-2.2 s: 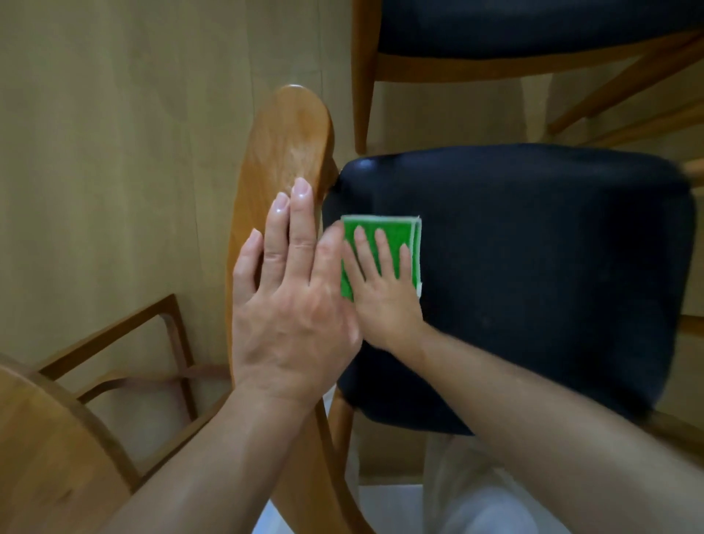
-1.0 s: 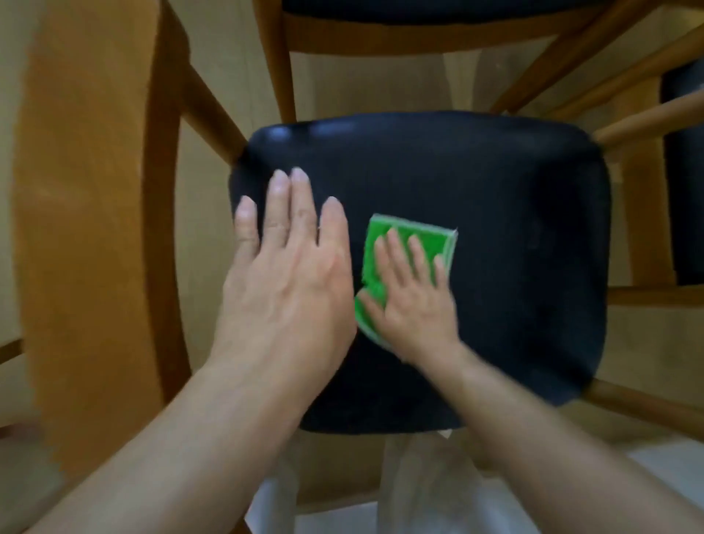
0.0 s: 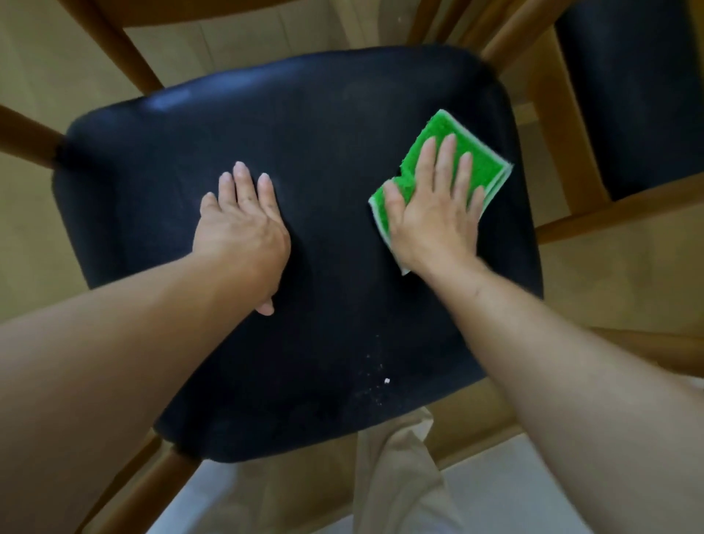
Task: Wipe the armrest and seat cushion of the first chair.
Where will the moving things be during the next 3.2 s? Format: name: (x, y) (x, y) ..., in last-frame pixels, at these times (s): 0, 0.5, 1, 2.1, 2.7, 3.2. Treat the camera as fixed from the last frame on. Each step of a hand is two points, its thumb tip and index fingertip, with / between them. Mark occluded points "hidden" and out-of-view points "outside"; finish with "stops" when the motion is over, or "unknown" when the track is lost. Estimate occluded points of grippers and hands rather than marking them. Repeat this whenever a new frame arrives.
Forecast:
green cleaning cloth with white trim: (438, 187) (404, 226) (329, 269) (466, 91) (385, 205) (415, 251)
left hand: (264, 308)/(254, 173) (266, 310)/(250, 174) (269, 267)/(255, 171) (253, 265)/(251, 174) (252, 346)/(229, 212) (257, 278)/(252, 174)
right hand: (390, 186)/(434, 145) (360, 232)/(384, 184) (290, 306)/(297, 251) (441, 70)/(462, 45) (348, 223)/(362, 172) (365, 263)/(404, 226)

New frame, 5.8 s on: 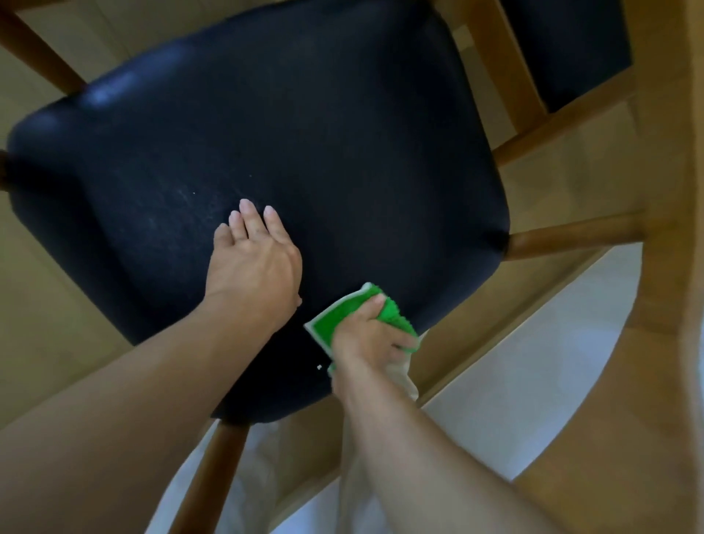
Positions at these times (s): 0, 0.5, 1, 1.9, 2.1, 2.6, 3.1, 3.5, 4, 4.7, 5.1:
green cleaning cloth with white trim: hidden (436, 282) (386, 321) (402, 306) (348, 312) (335, 335) (334, 309) (339, 294) (333, 170) (418, 197) outside

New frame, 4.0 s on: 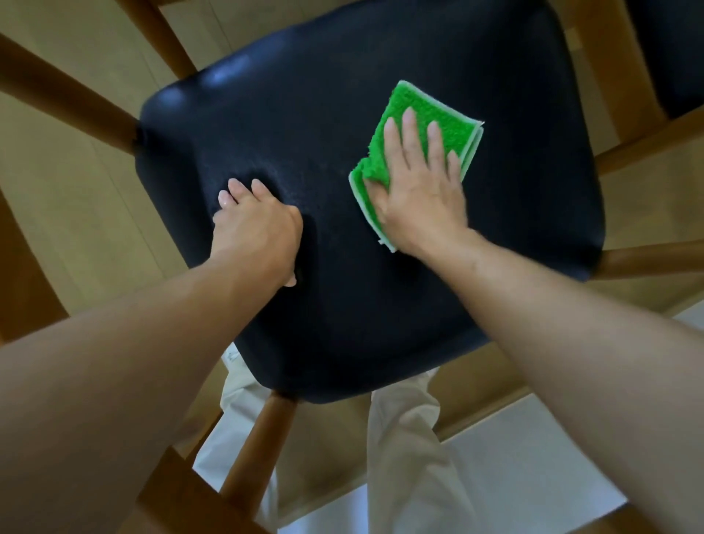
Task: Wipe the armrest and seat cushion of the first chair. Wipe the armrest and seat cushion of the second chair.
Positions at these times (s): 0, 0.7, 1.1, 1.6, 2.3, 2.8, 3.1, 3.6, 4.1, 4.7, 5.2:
green cleaning cloth with white trim: (416, 160) (524, 179) hidden outside outside outside outside outside outside outside outside
left hand: (287, 279)/(259, 190) (348, 270)/(329, 193) outside/(702, 166) outside outside outside outside outside outside outside outside
right hand: (369, 178)/(396, 120) (560, 132)/(517, 192) unknown

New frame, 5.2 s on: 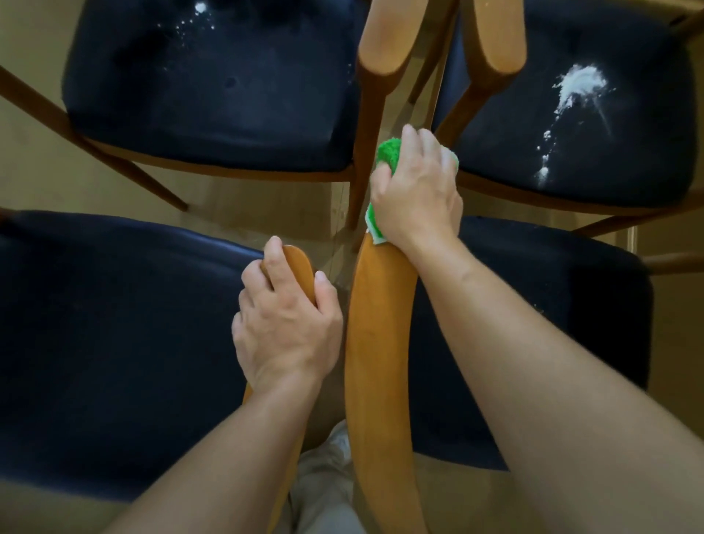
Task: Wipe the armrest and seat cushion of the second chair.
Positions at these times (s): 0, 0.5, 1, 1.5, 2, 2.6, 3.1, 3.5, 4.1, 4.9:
green cleaning cloth with white trim: (403, 187) (381, 323) (403, 205) (386, 260) (391, 270) (410, 173) (373, 393) (373, 350) (386, 498) (407, 511)
right hand: (384, 162)/(415, 118) (350, 288)/(438, 251) (371, 187)/(450, 168) (362, 229)/(398, 240) (380, 241)/(388, 255) (413, 134)/(418, 161) (354, 370)/(383, 371) (358, 318)/(390, 324) (372, 481)/(399, 463) (359, 509)/(416, 502)

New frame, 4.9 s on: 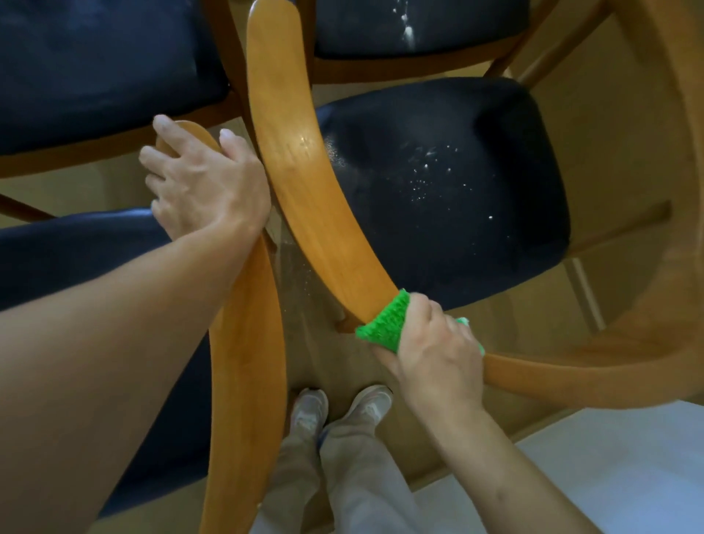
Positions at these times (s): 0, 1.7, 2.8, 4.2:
green cleaning cloth with white trim: (405, 328) (455, 358) (659, 286) (679, 340)
left hand: (221, 125)/(151, 107) (366, 223)/(306, 168) (495, 308)/(485, 334) (496, 309)/(490, 335)
right hand: (365, 351)/(409, 316) (448, 306)/(451, 334) (637, 289)/(635, 280) (676, 332)/(648, 313)

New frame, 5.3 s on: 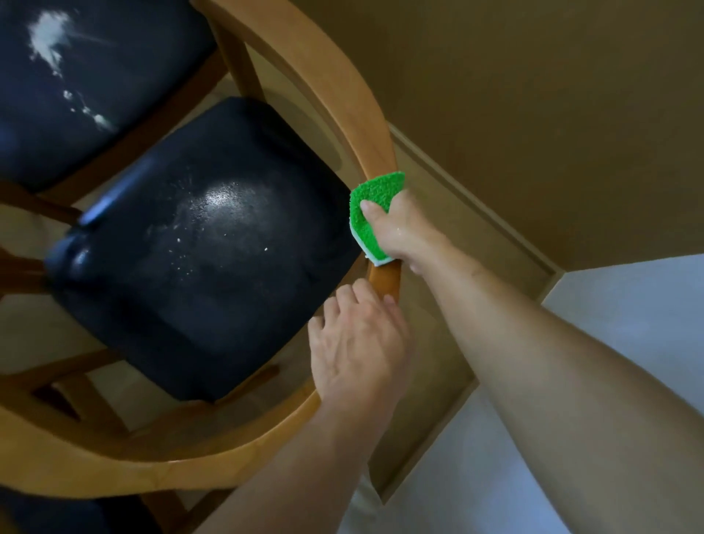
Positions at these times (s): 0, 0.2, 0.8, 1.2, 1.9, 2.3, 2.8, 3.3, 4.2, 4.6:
green cleaning cloth with white trim: (377, 216) (375, 197) (360, 141) (386, 187) (331, 73) (370, 138) (362, 113) (276, 27) outside (242, 7)
left hand: (383, 285)/(376, 295) (395, 268)/(381, 270) (390, 264)/(381, 260) (391, 229)/(384, 227) (396, 223)/(388, 220) (399, 211)/(387, 212) (336, 140)/(373, 159) (315, 124)/(357, 140) (313, 122)/(353, 131) (316, 120)/(349, 128)
right hand: (360, 196)/(381, 204) (358, 188)/(386, 182) (336, 135)/(376, 116) (359, 191)/(369, 202) (302, 56)/(327, 79) (333, 129)/(361, 143) (333, 112)/(348, 125) (235, 17)/(270, 27) outside (240, 45)/outside

